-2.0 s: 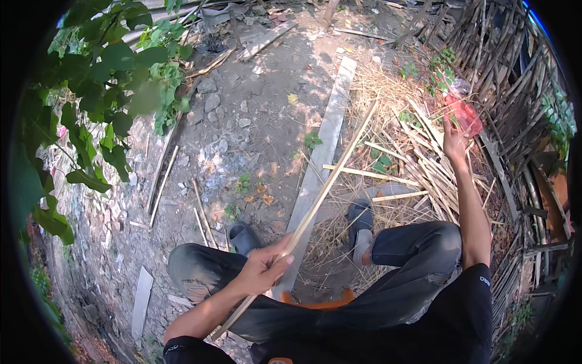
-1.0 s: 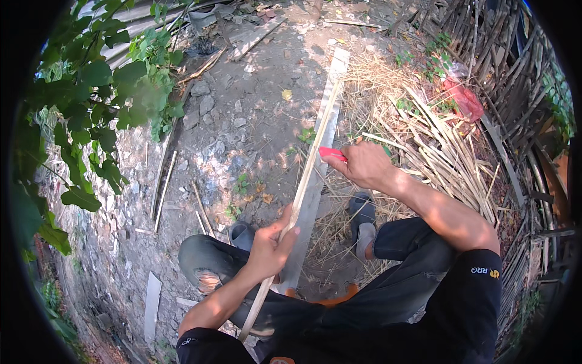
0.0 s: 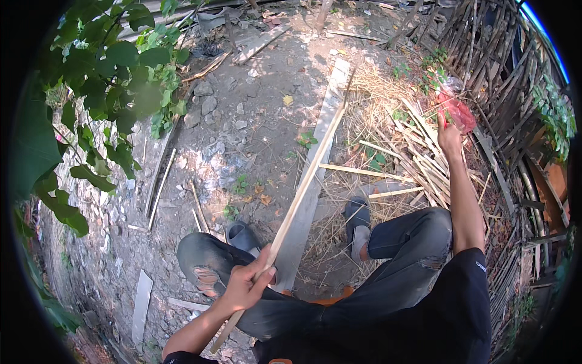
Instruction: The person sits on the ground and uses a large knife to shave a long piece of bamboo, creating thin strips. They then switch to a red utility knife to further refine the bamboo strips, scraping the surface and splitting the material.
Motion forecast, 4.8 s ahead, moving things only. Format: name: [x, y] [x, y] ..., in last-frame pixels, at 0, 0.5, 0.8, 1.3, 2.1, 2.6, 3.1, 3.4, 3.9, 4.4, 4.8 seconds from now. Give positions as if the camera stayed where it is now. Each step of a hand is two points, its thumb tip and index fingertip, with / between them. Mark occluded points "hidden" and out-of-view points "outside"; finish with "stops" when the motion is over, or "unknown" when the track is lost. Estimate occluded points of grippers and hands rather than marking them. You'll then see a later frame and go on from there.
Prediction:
long bamboo strip: [290, 216] [322, 203] [326, 211] [327, 221] [325, 212] [302, 185] [299, 195] [306, 207] [302, 208] [300, 205] [294, 200]
red utility knife: [443, 116] [415, 85] [410, 101] [449, 90] [409, 99] [336, 167] [333, 135] [364, 117] [365, 113] [350, 123] [321, 179]
left hand: [271, 271]/[268, 243] [299, 260]/[295, 225] [303, 265]/[301, 233] [299, 275]/[299, 247] [307, 264]/[307, 231] [305, 198]/[303, 175] [303, 214]/[300, 191] [302, 228]/[303, 207] [297, 231]/[299, 212] [305, 213]/[309, 210] [298, 203]/[292, 178]
right hand: [440, 114]/[447, 130] [394, 93]/[406, 79] [394, 105]/[397, 98] [429, 91]/[427, 99] [391, 103]/[385, 111] [334, 173]/[353, 178] [331, 138]/[350, 148] [360, 119]/[376, 130] [360, 117]/[370, 132] [342, 128]/[344, 135] [316, 187]/[333, 186]

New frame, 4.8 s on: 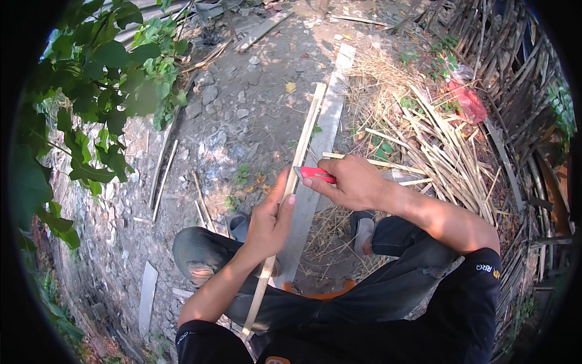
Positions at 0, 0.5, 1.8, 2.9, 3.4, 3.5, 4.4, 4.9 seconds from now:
long bamboo strip: [287, 196] [286, 206] [294, 203] [284, 215] [281, 202] [279, 212] [269, 225] [279, 281]
red utility knife: [316, 174] [341, 117] [358, 102] hidden [305, 175] [329, 126] [334, 264] [322, 254]
left hand: [291, 199]/[285, 173] [289, 209]/[291, 188] [278, 218]/[302, 203] [278, 235]/[285, 211] [281, 215]/[283, 192] [281, 224]/[283, 202] [269, 235]/[272, 207] [276, 310]/[272, 286]
right hand: [310, 183]/[330, 181] [334, 122]/[352, 133] [336, 107]/[334, 126] [402, 82]/[412, 114] [300, 182]/[328, 187] [330, 123]/[352, 144] [344, 234]/[340, 249] [319, 241]/[297, 245]

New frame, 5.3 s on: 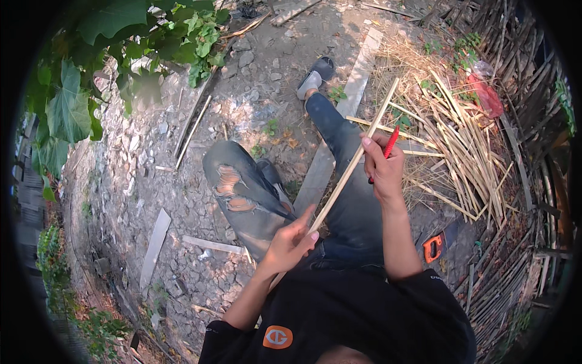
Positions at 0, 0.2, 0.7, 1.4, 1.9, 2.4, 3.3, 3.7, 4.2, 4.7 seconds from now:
long bamboo strip: [344, 180] [346, 185] [289, 210] [292, 211] [293, 208] [293, 208] [291, 207] [295, 204] [296, 202] [302, 195]
red utility knife: [387, 149] [408, 145] [343, 172] [327, 173] [332, 167] [323, 177] [303, 200] [314, 211] [306, 197] [321, 189]
left hand: [317, 235]/[316, 210] [295, 252]/[294, 227] [270, 242]/[265, 247] [271, 241]/[264, 241] [271, 239]/[264, 239] [274, 237]/[267, 239] [280, 228]/[274, 227] [254, 258]/[252, 246] [255, 254]/[254, 247] [261, 247]/[260, 240]
right hand: [366, 139]/[362, 139] [390, 135]/[383, 134] [340, 175]/[333, 175] [328, 172]/[331, 183] [331, 166]/[334, 175] [323, 175]/[327, 185] [302, 199]/[305, 209] [304, 199]/[311, 216] [304, 196]/[311, 208] [314, 190]/[320, 202]

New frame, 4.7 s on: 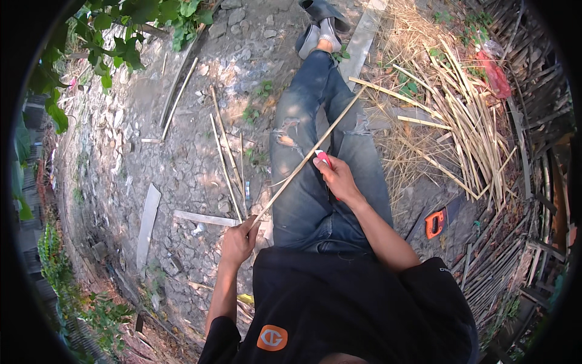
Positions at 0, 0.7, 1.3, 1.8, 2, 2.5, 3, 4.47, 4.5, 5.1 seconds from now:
long bamboo strip: [301, 165] [298, 173] [301, 164] [296, 167] [296, 167] [297, 168] [295, 165] [278, 106] [276, 100] [273, 69]
red utility knife: [324, 159] [320, 169] [339, 135] [326, 139] [326, 141] [308, 168] [314, 183] [393, 134] [393, 133] [375, 127]
left hand: [257, 225]/[256, 217] [267, 226]/[266, 216] [243, 239]/[240, 227] [241, 243]/[240, 235] [243, 244]/[241, 237] [249, 237]/[245, 229] [253, 229]/[248, 222] [256, 203]/[258, 200] [257, 200]/[261, 196] [287, 160]/[262, 133]
right hand: [316, 161]/[322, 173] [302, 172]/[303, 178] [338, 133]/[339, 139] [327, 139]/[331, 148] [325, 139]/[332, 150] [303, 168]/[312, 180] [302, 168]/[305, 186] [377, 111]/[378, 107] [382, 110]/[384, 106] [370, 133]/[364, 122]

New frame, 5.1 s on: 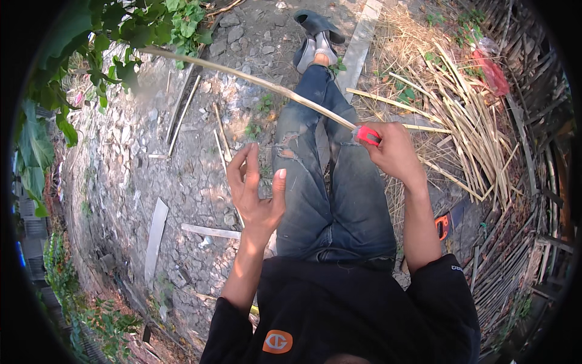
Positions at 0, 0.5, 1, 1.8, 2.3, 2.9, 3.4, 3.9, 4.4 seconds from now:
long bamboo strip: [268, 86] [316, 159] [300, 171] [297, 177] [307, 171] [299, 177] [304, 176] stops
red utility knife: [368, 136] [379, 135] [303, 188] [290, 206] [299, 192] [291, 206] [295, 205] stops
left hand: [283, 171]/[258, 146] [277, 219]/[277, 217] [278, 215]/[273, 221] [267, 236]/[261, 240] [281, 222]/[279, 231] [273, 237]/[269, 243] [279, 226]/[275, 231] [274, 234]/[274, 245] [276, 228]/[272, 232]
right hand: [363, 142]/[358, 131] [365, 130]/[366, 116] [300, 190]/[311, 193] [284, 211]/[299, 208] [294, 195]/[295, 199] [287, 210]/[298, 209] stops

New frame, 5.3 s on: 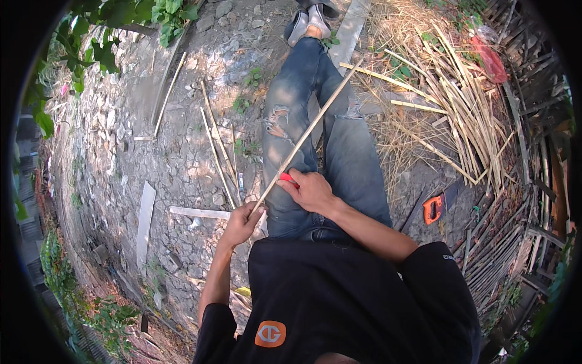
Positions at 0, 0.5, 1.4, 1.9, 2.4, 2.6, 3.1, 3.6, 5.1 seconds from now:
long bamboo strip: [301, 141] [311, 136] [352, 149] [360, 81] [365, 45] [363, 43] [378, 35] [375, 31] [390, 16]
red utility knife: [287, 178] [327, 140] [399, 169] [396, 190] [381, 197] stops
large dark machete: [411, 213] [411, 213] [411, 213] [411, 213] [408, 214] [414, 206] [470, 95] [381, 86] [392, 75]
left hand: [263, 210]/[263, 206] [301, 250]/[300, 230] [403, 153]/[407, 142] [385, 92]/[383, 82] [381, 58]/[375, 49] [377, 53]/[371, 43] [392, 43]/[385, 37] [386, 35]/[378, 30] [398, 20]/[391, 15]
right hand: [282, 183]/[291, 179] [317, 141]/[321, 144] [395, 150]/[394, 151] [394, 185]/[404, 180] [391, 236]/[401, 237] [397, 227]/[401, 228] [458, 143]/[439, 138] [382, 122]/[373, 138] [391, 113]/[382, 125]

